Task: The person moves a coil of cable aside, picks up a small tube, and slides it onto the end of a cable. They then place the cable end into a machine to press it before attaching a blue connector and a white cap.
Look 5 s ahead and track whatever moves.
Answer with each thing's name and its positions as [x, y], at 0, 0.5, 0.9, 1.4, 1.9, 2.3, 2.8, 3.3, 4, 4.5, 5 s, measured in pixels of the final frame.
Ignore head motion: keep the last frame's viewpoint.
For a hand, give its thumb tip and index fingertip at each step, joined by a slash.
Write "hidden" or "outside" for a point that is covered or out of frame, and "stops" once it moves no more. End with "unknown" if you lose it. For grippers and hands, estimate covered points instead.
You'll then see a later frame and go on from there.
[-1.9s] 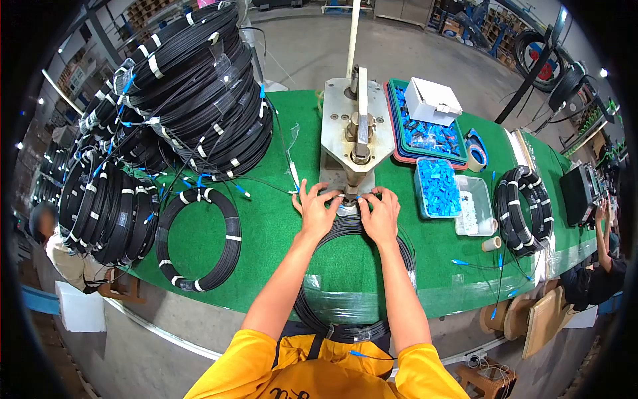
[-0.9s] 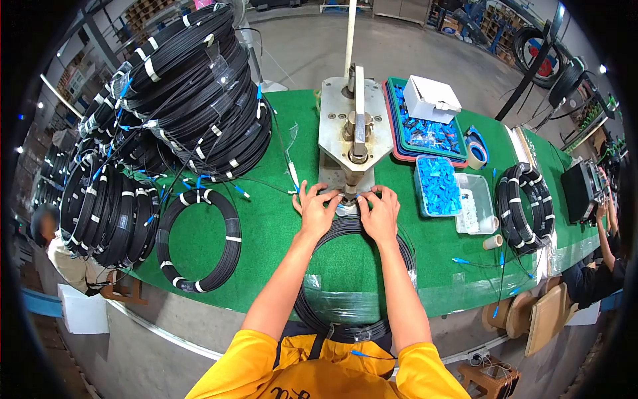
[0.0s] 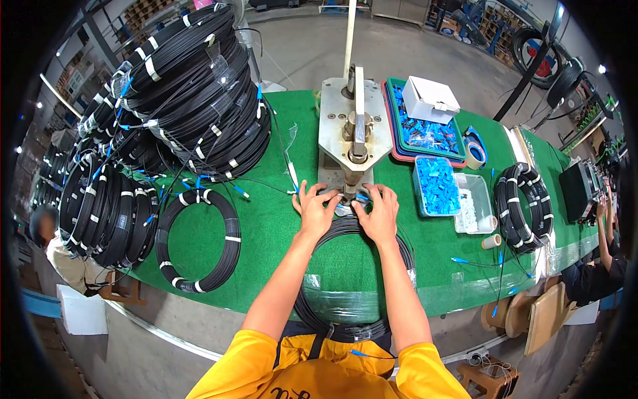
left hand: [339, 199]/[337, 194] [339, 199]/[337, 194] [339, 199]/[337, 194] [338, 199]/[339, 192] [338, 199]/[337, 193] [339, 197]/[337, 193] [338, 195]/[336, 191] [338, 196]/[338, 191] [327, 197]/[325, 190] [334, 188]/[333, 196] [338, 189]/[336, 194]
right hand: [357, 203]/[363, 193] [360, 204]/[362, 197] [360, 201]/[362, 194] [359, 203]/[362, 195] [358, 202]/[362, 195] [359, 199]/[362, 195] [361, 196]/[362, 193] [361, 196]/[362, 194] [369, 202]/[371, 195] [366, 191]/[366, 196] [362, 194]/[363, 196]

